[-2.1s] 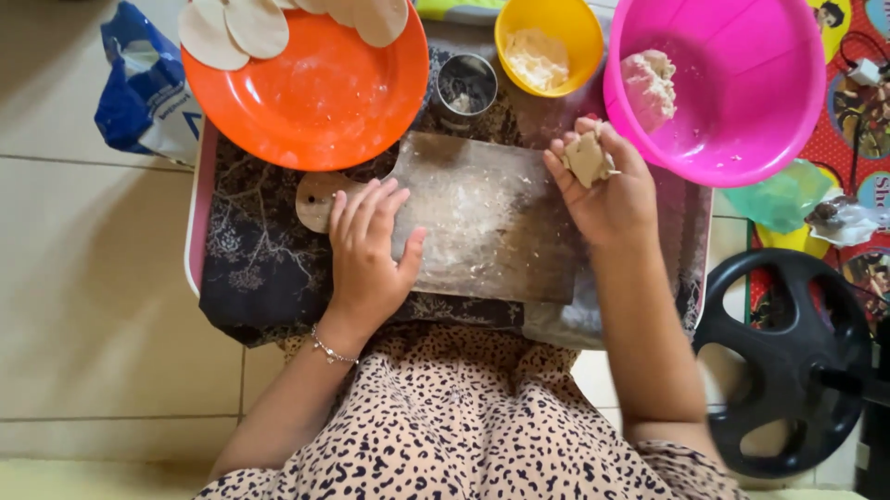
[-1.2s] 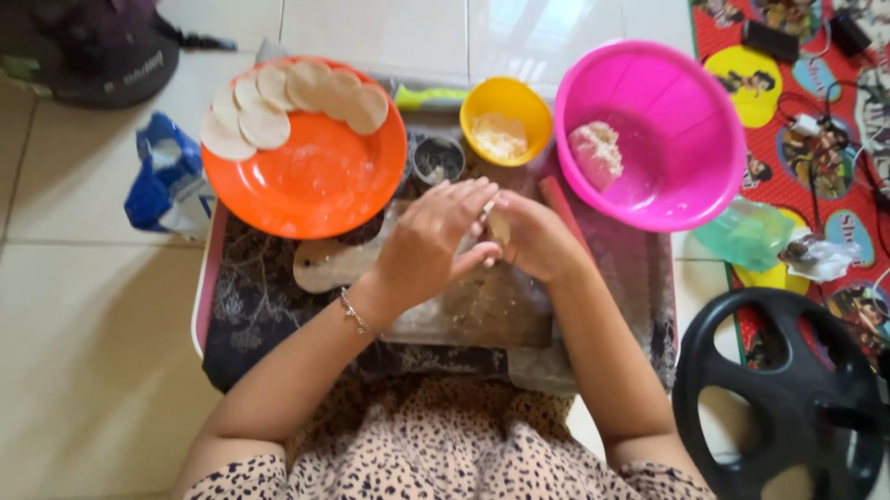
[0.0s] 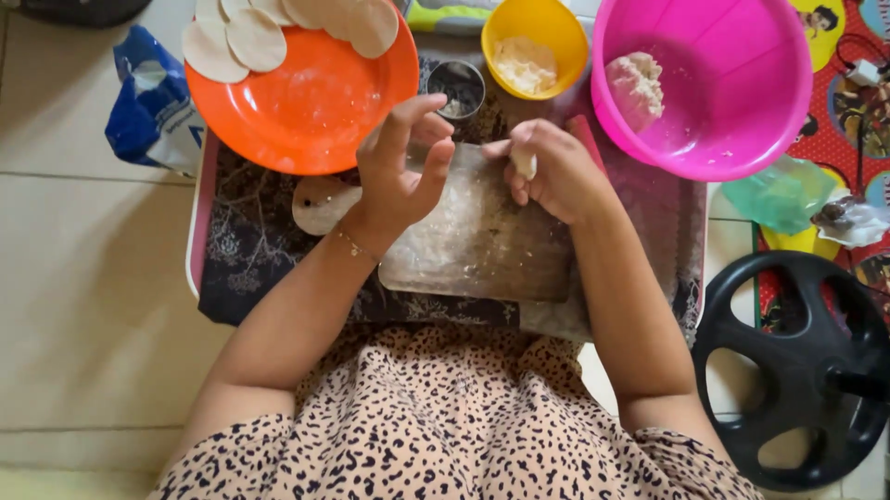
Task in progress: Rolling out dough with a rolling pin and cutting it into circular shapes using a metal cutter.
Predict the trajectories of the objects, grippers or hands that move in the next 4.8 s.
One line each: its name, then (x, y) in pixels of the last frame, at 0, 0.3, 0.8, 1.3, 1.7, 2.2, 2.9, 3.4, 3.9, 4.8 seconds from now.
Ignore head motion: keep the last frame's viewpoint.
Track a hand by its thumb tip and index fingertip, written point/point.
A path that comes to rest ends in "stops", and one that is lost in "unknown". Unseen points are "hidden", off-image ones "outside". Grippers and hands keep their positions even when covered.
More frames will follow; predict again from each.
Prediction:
small piece of dough: (524, 164) (542, 156) (490, 156) (433, 157) (421, 158) (417, 156) (411, 152) (425, 161) (438, 168) (403, 153)
round metal cutter: (455, 90) (455, 90) (455, 90) (455, 90) (455, 90) (457, 100) (488, 243) (479, 234) (503, 185) (523, 156)
left hand: (454, 143)/(440, 101) (447, 148)/(443, 107) (517, 185)/(526, 145) (461, 143)/(467, 148) (412, 118)/(429, 155) (423, 106)/(436, 111) (403, 99)/(435, 150) (438, 128)/(463, 174) (433, 126)/(464, 174) (380, 114)/(428, 143)
right hand: (528, 129)/(515, 131) (567, 113)/(524, 138) (549, 131)/(477, 143) (511, 147)/(498, 153) (523, 136)/(503, 148) (457, 145)/(483, 89) (476, 269)/(483, 196) (468, 257)/(470, 196) (485, 205)/(501, 144) (499, 177)/(512, 115)

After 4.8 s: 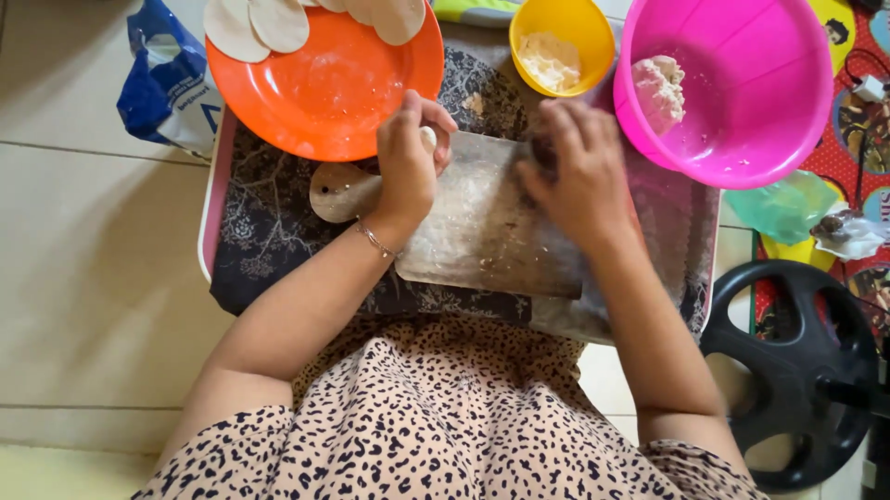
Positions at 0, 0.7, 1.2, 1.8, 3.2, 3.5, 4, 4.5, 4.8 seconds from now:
small piece of dough: (427, 139) (470, 142) (498, 143) (551, 134) hidden (527, 153) (551, 157) (530, 161) (552, 165)
round metal cutter: (547, 149) (477, 82) (496, 83) stops
left hand: (407, 97)/(452, 130) (396, 84)/(427, 141) (491, 136)/(493, 104) (503, 137)/(501, 127) (478, 120)/(488, 140) stops
right hand: (519, 170)/(539, 106) (459, 116)/(467, 64) (529, 128)/(527, 101) (539, 125)/(529, 112) (597, 107)/(562, 180) (537, 148)/(524, 139) (568, 124)/(555, 147) (540, 138)/(517, 138) (553, 134)/(537, 141)

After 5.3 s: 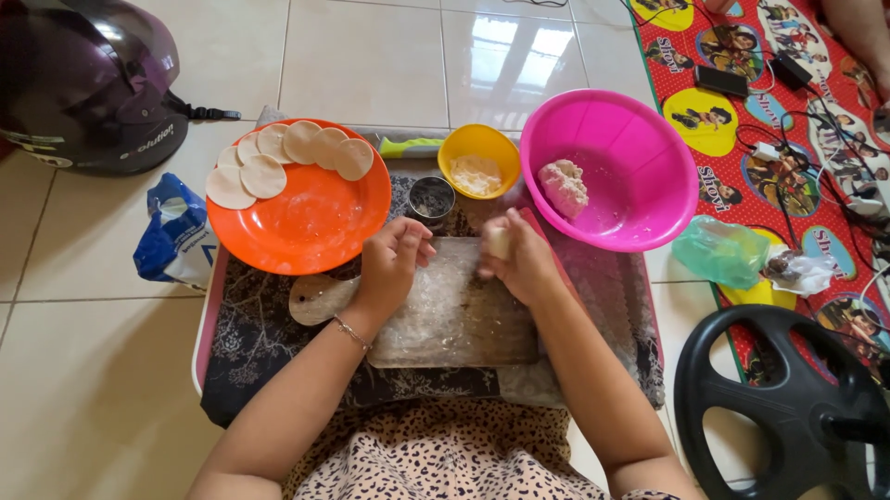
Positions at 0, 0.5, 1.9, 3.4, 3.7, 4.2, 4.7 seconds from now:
small piece of dough: (498, 244) (505, 247) hidden (456, 236) (424, 238) (387, 247) (399, 216)
left hand: (417, 227)/(430, 240) (415, 223)/(430, 238) (395, 213)/(416, 230) (474, 264)/(461, 218) (418, 218)/(431, 216) (357, 199)/(391, 233) (382, 203)/(396, 193)
right hand: (508, 207)/(504, 241) (511, 208)/(495, 238) (522, 205)/(511, 239) (521, 208)/(461, 212) (516, 214)/(455, 219) (538, 196)/(485, 212) (536, 197)/(489, 209)

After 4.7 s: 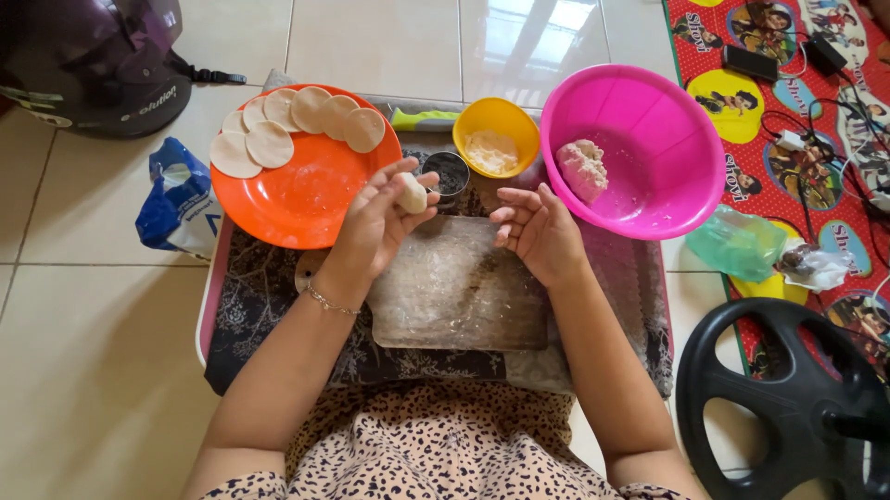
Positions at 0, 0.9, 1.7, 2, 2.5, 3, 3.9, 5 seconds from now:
small piece of dough: (410, 193) hidden (364, 217) (374, 217) (392, 216) (392, 226) (379, 229) hidden
left hand: (394, 179)/(408, 168) (353, 160)/(367, 214) (349, 168)/(369, 195) (353, 175)/(359, 223) (389, 187)/(400, 187) (376, 184)/(391, 209) (374, 185)/(381, 219) (353, 170)/(371, 216)
right hand: (553, 181)/(503, 191) (553, 184)/(510, 195) (546, 189)/(510, 198) (553, 188)/(511, 199) (553, 188)/(512, 198) (555, 186)/(510, 198) (569, 182)/(514, 196) (576, 179)/(515, 195)

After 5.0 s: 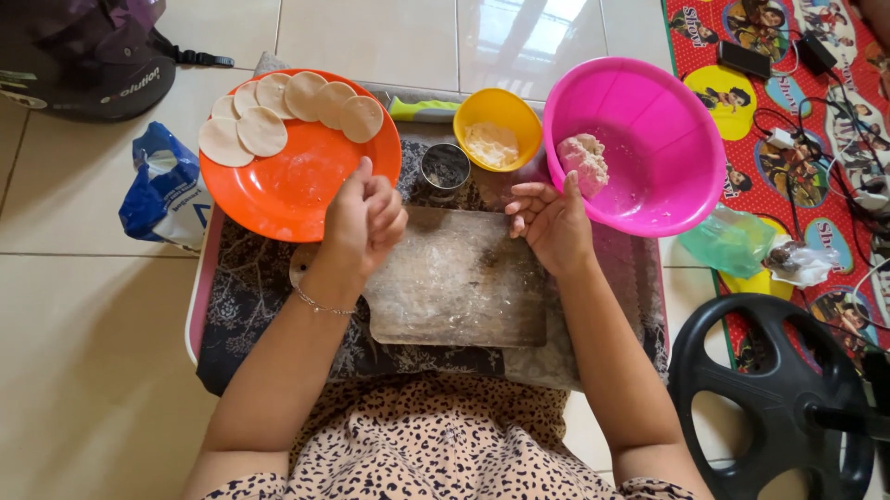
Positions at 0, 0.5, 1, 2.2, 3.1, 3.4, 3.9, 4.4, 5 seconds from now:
small piece of dough: hidden (384, 196) (361, 203) (400, 203) (383, 209) (361, 230) (385, 206) (356, 227) (374, 237)
left hand: (359, 158)/(376, 206) (388, 168)/(397, 166) (346, 156)/(363, 212) (392, 174)/(407, 174) (371, 193)/(384, 180) (343, 188)/(356, 212) (357, 199)/(379, 183) (337, 188)/(353, 210) (363, 192)/(372, 191)

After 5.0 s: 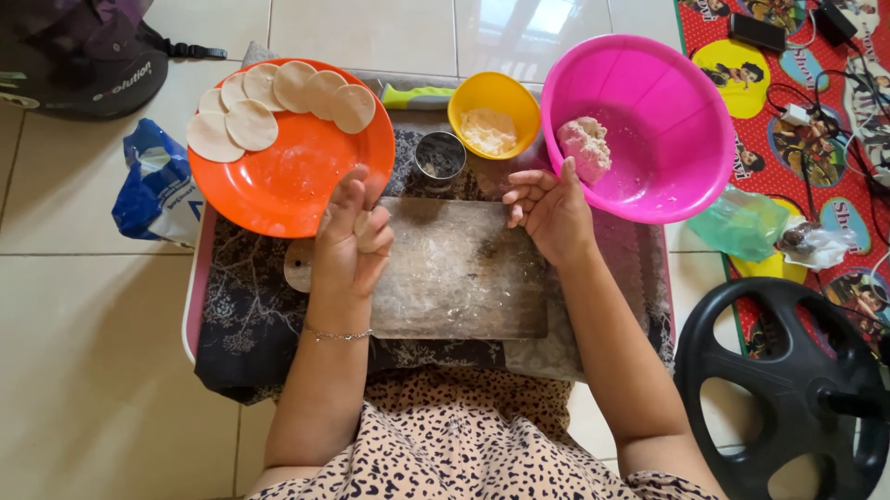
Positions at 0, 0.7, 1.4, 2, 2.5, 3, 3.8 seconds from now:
small piece of dough: (364, 226) (374, 230) (501, 214) (517, 212) (528, 211) (531, 213) (537, 216)
left hand: (351, 180)/(360, 179) (339, 183)/(379, 174) (392, 205)/(440, 187) (346, 208)/(388, 203) (348, 208)/(380, 208) (347, 206)/(378, 206) (343, 206)/(372, 206)
right hand: (577, 160)/(515, 176) (518, 204)/(500, 190) (508, 209)/(499, 197) (598, 165)/(561, 225) (527, 188)/(515, 186) (587, 165)/(566, 226) (529, 189)/(518, 186)

